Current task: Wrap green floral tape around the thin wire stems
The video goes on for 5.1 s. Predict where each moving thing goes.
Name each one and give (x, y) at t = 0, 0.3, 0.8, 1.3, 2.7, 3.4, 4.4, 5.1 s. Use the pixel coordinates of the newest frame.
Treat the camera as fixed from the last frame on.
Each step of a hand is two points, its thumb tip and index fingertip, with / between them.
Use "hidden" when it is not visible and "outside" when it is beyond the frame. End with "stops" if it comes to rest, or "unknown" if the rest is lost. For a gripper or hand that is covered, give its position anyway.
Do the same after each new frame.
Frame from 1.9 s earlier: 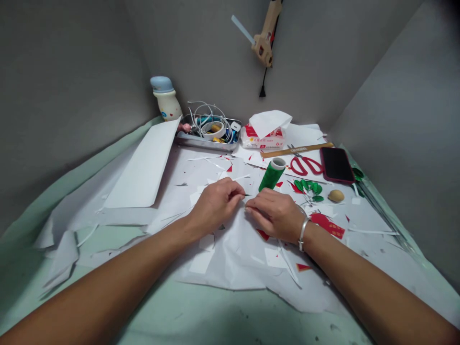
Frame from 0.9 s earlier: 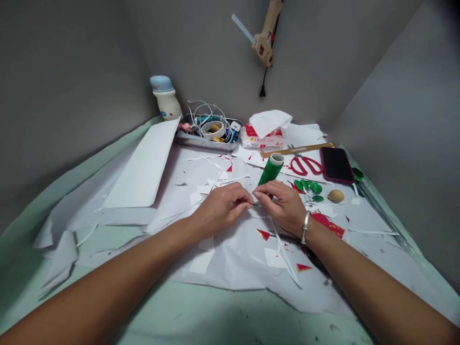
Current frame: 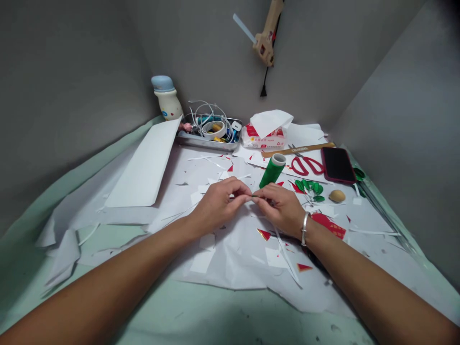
thin wire stem wrapped in red and green: (252, 196) (246, 198) (256, 202) (253, 194) (249, 201) (246, 198) (253, 207) (250, 202)
left hand: (247, 197)/(251, 199) (241, 198)/(246, 200) (250, 203)/(254, 205) (250, 199)/(250, 198) (243, 204)/(247, 207) (241, 200)/(246, 201) (245, 207)/(250, 209) (244, 206)/(249, 208)
right hand: (256, 200)/(252, 203) (251, 208)/(248, 209) (257, 198)/(253, 196) (255, 197)/(253, 196) (253, 201)/(250, 202) (253, 208)/(248, 208) (258, 199)/(253, 201) (256, 203)/(251, 205)

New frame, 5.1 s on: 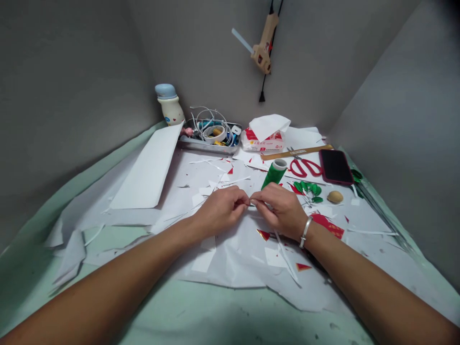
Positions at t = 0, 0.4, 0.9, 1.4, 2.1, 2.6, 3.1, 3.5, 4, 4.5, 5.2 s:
left hand: (243, 207)/(249, 209) (243, 198)/(248, 200) (247, 209)/(252, 212) (241, 204)/(246, 207) (240, 201)/(244, 204) (242, 196)/(246, 198) (246, 207)/(251, 209) (240, 201)/(245, 203) (242, 196)/(246, 199) (247, 208)/(252, 210) (245, 206)/(251, 208)
right hand: (255, 204)/(251, 206) (253, 206)/(250, 209) (257, 197)/(253, 202) (252, 207)/(247, 207) (250, 209)/(247, 210) (251, 208)/(248, 211) (257, 197)/(253, 201) (250, 212)/(247, 213) (251, 207)/(249, 211) (258, 197)/(253, 201) (256, 199)/(252, 202)

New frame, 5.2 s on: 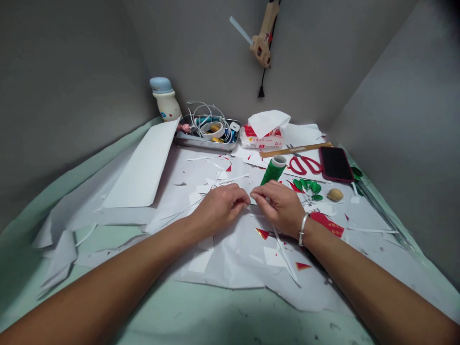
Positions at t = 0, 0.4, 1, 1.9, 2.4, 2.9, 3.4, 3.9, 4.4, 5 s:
thin wire stem wrapped in red and green: (251, 202) (247, 192) (248, 193) (244, 198) (250, 199) (248, 204) (245, 194) (251, 199) (250, 205) (246, 202)
left hand: (243, 205)/(250, 206) (240, 194)/(246, 196) (242, 195)/(247, 197) (238, 200)/(242, 202) (243, 200)/(249, 202) (242, 206)/(246, 209) (239, 196)/(243, 197) (245, 200)/(249, 202) (243, 206)/(249, 208) (241, 204)/(245, 206)
right hand: (255, 197)/(251, 200) (249, 208)/(246, 211) (252, 202)/(248, 205) (248, 210)/(246, 213) (252, 202)/(249, 206) (252, 202)/(249, 204) (248, 210)/(247, 214) (254, 200)/(249, 202) (255, 197)/(251, 201) (252, 204)/(248, 205)

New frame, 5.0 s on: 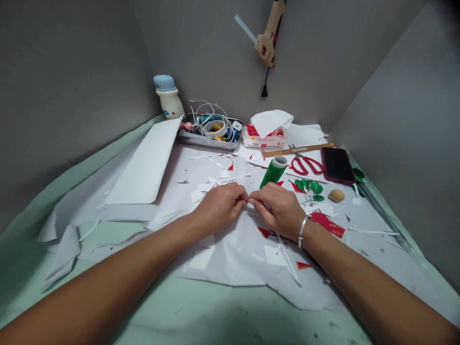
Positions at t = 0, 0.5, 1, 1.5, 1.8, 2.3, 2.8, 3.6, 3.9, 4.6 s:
thin wire stem wrapped in red and green: (248, 200) (251, 190) (250, 191) (245, 191) (243, 190) (246, 185) (250, 182) (252, 180) stops
left hand: (242, 203)/(247, 205) (247, 194)/(250, 195) (246, 194)/(249, 194) (241, 196)/(251, 182) (225, 179)/(232, 164) (221, 178)/(228, 170) (224, 180)/(229, 175) (228, 175)/(229, 182) (230, 179)/(230, 183) (224, 167)/(231, 175)
right hand: (254, 202)/(250, 204) (255, 197)/(250, 191) (253, 196)/(249, 195) (255, 193)/(251, 193) (258, 190)/(255, 194) (262, 185)/(261, 189) (266, 181)/(264, 184) (269, 180)/(266, 182) stops

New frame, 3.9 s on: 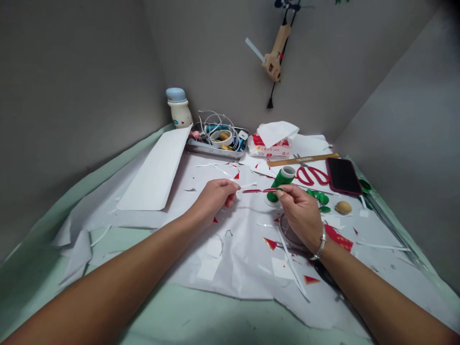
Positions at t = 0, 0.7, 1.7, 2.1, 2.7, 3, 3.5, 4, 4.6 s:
thin wire stem wrapped in red and green: (262, 191) (262, 188) (251, 198) (254, 199) (260, 199) (257, 196) (254, 196) (263, 209) (261, 211)
left hand: (240, 188)/(240, 192) (235, 177)/(241, 184) (236, 180)/(244, 170) (257, 201)/(260, 189) (256, 203)/(259, 203) (254, 198)/(257, 199) (249, 198)/(252, 200) (254, 209)/(261, 211) (254, 209)/(258, 214)
right hand: (279, 192)/(275, 193) (280, 191)/(276, 192) (268, 197)/(264, 201) (267, 200)/(262, 201) (263, 203)/(258, 204) (263, 202)/(259, 202) (258, 214)/(251, 214) (265, 199)/(261, 202) (266, 203)/(261, 205)

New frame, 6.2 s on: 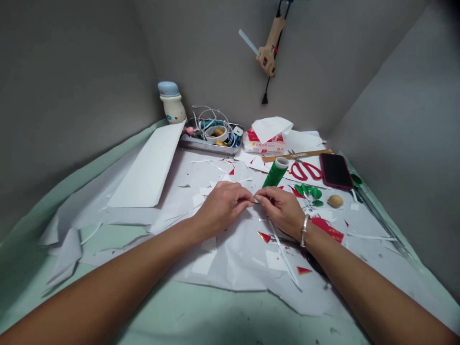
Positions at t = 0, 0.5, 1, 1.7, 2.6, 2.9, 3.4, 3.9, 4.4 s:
left hand: (250, 203)/(254, 205) (247, 207)/(251, 210) (246, 200)/(250, 202) (240, 201)/(245, 204) (243, 205)/(250, 208) (246, 200)/(253, 203) (244, 206)/(252, 210) (241, 199)/(247, 202) (243, 195)/(249, 198)
right hand: (258, 198)/(254, 201) (259, 200)/(254, 204) (257, 204)/(254, 210) (253, 211)/(249, 211) (257, 203)/(252, 205) (256, 202)/(252, 205) (259, 199)/(255, 202) (252, 212)/(247, 213) (253, 209)/(249, 212)

